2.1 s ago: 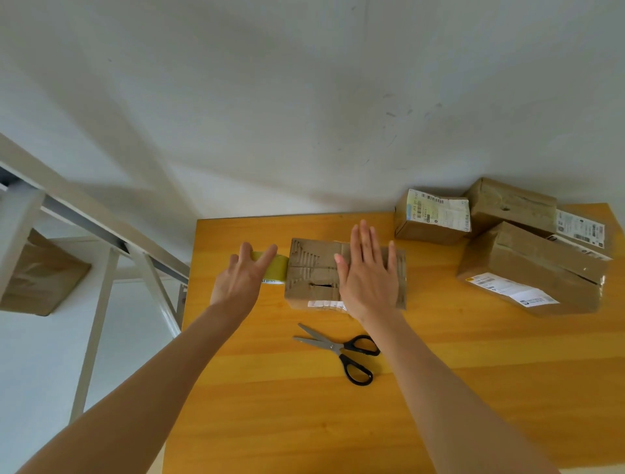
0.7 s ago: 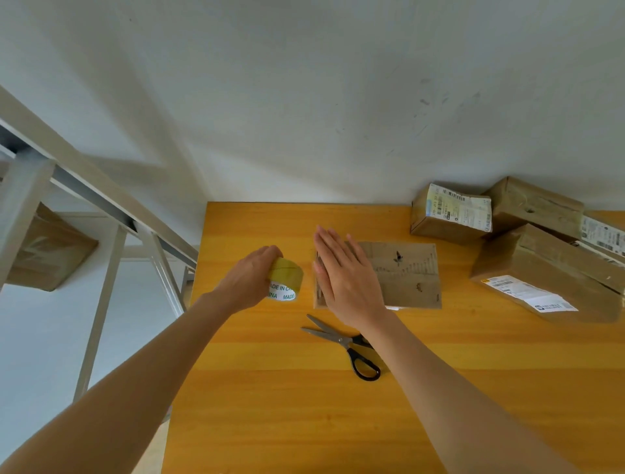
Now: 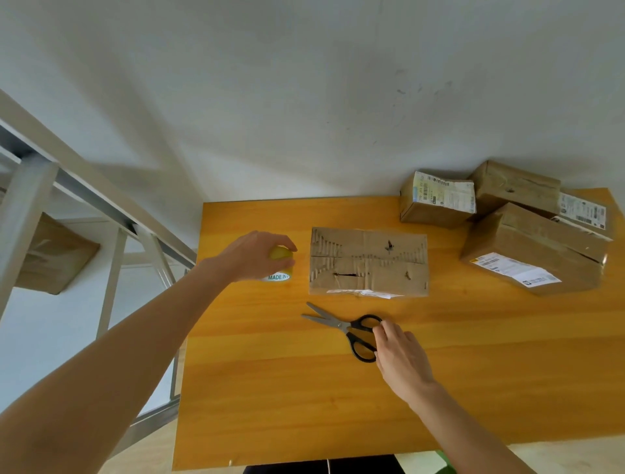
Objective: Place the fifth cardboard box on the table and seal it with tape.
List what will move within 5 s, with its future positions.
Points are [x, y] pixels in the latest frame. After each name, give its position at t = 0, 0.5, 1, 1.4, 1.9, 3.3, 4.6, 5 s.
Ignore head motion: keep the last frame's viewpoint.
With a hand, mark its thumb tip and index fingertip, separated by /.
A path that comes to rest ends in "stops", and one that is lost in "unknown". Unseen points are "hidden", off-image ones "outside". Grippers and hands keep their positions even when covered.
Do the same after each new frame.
yellowish roll of clear packing tape: [274, 264] [269, 261] [268, 256] [269, 256] [273, 257] [268, 253] [297, 286] [282, 299]
black-handled scissors: [346, 326] [342, 329] [309, 324] [301, 288] [304, 290] [325, 321] [325, 333] [325, 333]
left hand: [294, 258]/[296, 251] [287, 256]/[298, 247] [291, 250]/[295, 244] [294, 251]/[296, 244] [295, 255]/[296, 248] [277, 236]/[283, 233] [306, 280]/[298, 292] [305, 288]/[283, 303]
right hand: [376, 345]/[371, 325] [355, 342]/[359, 329] [291, 332]/[311, 343] [285, 286]/[289, 307] [285, 294]/[299, 314] [326, 327]/[340, 316] [335, 262]/[331, 267] [361, 274]/[359, 274]

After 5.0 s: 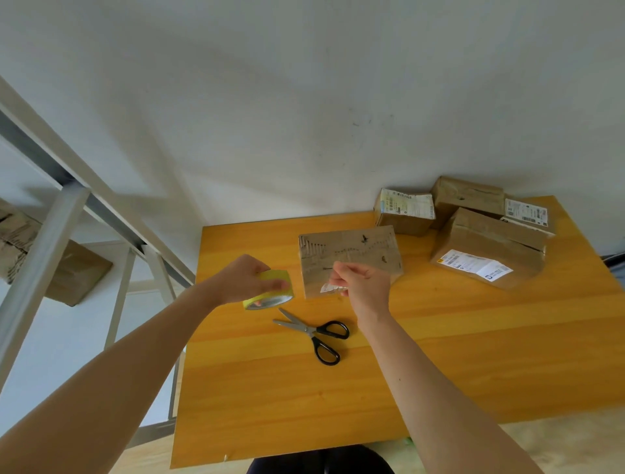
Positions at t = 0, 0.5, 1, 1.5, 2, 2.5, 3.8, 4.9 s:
yellowish roll of clear packing tape: [269, 290] [280, 292] [268, 280] [280, 274] [279, 272] [280, 276] [283, 281] [274, 287]
left hand: [288, 281]/[270, 292] [300, 286]/[279, 296] [300, 267]/[268, 279] [301, 267]/[268, 274] [301, 266]/[269, 274] [301, 270]/[270, 277] [289, 275]/[281, 275] [289, 275]/[293, 270]
right hand: [334, 265]/[332, 265] [376, 263]/[375, 263] [395, 254]/[394, 253] [398, 255]/[398, 256] [397, 254]/[399, 254] [394, 254]/[415, 243] [310, 297]/[308, 268] [329, 352]/[333, 334]

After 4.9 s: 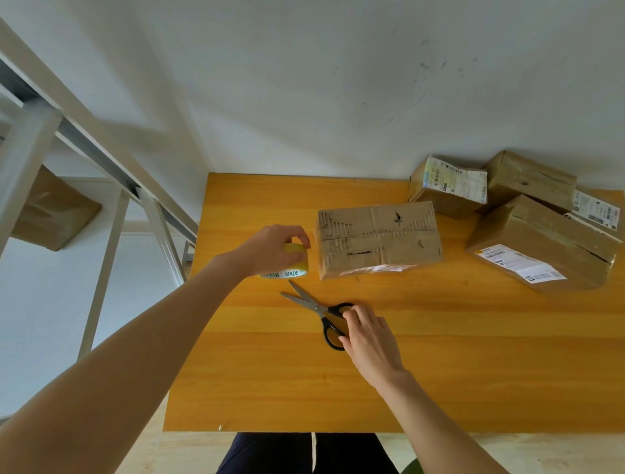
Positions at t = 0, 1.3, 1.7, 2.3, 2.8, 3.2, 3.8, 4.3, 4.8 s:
yellowish roll of clear packing tape: [287, 262] [284, 263] [289, 259] [290, 249] [261, 260] [269, 264] [280, 269] [297, 252] [316, 231]
black-handled scissors: [323, 312] [325, 291] [324, 289] [323, 288] [325, 300] [324, 321] [324, 331] stops
left hand: [306, 250]/[311, 245] [309, 251]/[311, 245] [314, 249]/[313, 244] [308, 242]/[310, 234] [276, 253]/[279, 247] [288, 242]/[291, 245] [300, 243]/[301, 245] [309, 227]/[324, 229] [327, 221]/[291, 236]
right hand: [338, 337]/[345, 317] [304, 293]/[325, 315] [304, 296]/[324, 314] [305, 294]/[331, 315] [317, 308]/[337, 316] [335, 323]/[340, 318] [337, 335]/[340, 337] [317, 235]/[321, 239] [360, 218]/[359, 217]

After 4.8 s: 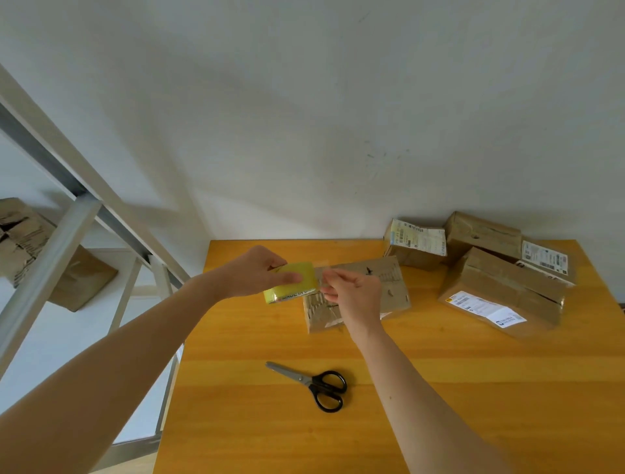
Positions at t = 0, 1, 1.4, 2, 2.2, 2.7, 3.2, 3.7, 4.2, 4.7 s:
yellowish roll of clear packing tape: [291, 282] [268, 282] [280, 281] [283, 278] [283, 280] [284, 277] [282, 280] [285, 282] [280, 285] [273, 291]
left hand: [300, 274]/[272, 287] [289, 273]/[260, 282] [297, 272]/[276, 284] [305, 273]/[285, 284] [306, 274]/[286, 285] [306, 272]/[286, 283] [304, 273]/[283, 286] [299, 278]/[284, 290] [296, 285]/[292, 274] [296, 287]/[295, 280]
right hand: [327, 270]/[324, 269] [391, 259]/[393, 259] [395, 258]/[396, 260] [397, 263]/[397, 265] [397, 263]/[396, 267] [395, 261]/[402, 267] [304, 299]/[311, 263] [350, 276]/[382, 248] [349, 279]/[379, 249] [324, 420]/[329, 399]

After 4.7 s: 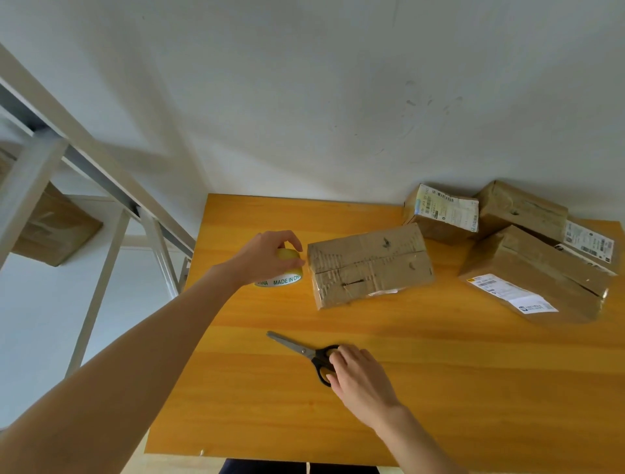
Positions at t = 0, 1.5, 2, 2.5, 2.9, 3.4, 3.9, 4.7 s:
yellowish roll of clear packing tape: [279, 269] [275, 274] [266, 269] [262, 276] [262, 300] [254, 316] stops
black-handled scissors: [314, 355] [313, 301] [320, 293] [316, 297] [311, 300] [315, 307] [305, 318] [322, 341]
left hand: [304, 258]/[303, 250] [301, 256]/[302, 256] [292, 256]/[294, 255] [275, 270]/[276, 264] [270, 296]/[276, 293] [310, 231]/[309, 222] [348, 307]/[341, 231] [360, 271]/[349, 230]
right hand: [326, 396]/[332, 376] [297, 302]/[312, 333] [302, 297]/[315, 325] [297, 300]/[325, 334] [292, 303]/[327, 337] [295, 308]/[331, 342] [287, 313]/[299, 325] [333, 350]/[338, 339]

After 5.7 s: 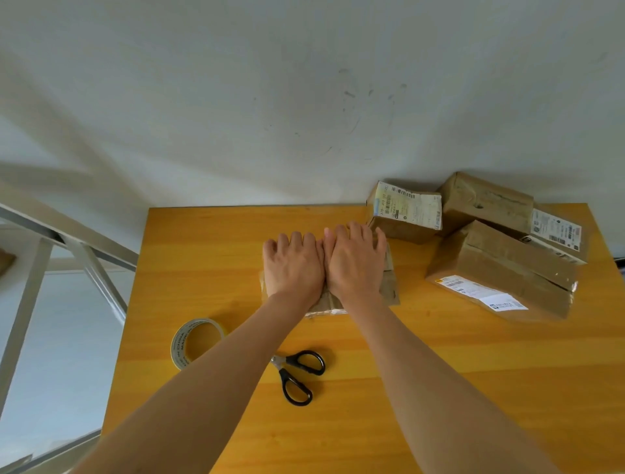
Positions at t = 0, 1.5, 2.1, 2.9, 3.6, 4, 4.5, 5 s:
left hand: [318, 238]/[307, 256] [316, 298]/[310, 257] [309, 277]/[275, 244] [306, 255]/[282, 236] [292, 319]/[288, 282] [299, 297]/[278, 261] [285, 260]/[266, 235] [323, 277]/[320, 239]
right hand: [332, 229]/[338, 236] [321, 294]/[321, 259] [334, 275]/[375, 244] [355, 244]/[366, 232] [333, 327]/[325, 291] [371, 289]/[394, 249] [372, 257]/[392, 233] [325, 275]/[330, 239]

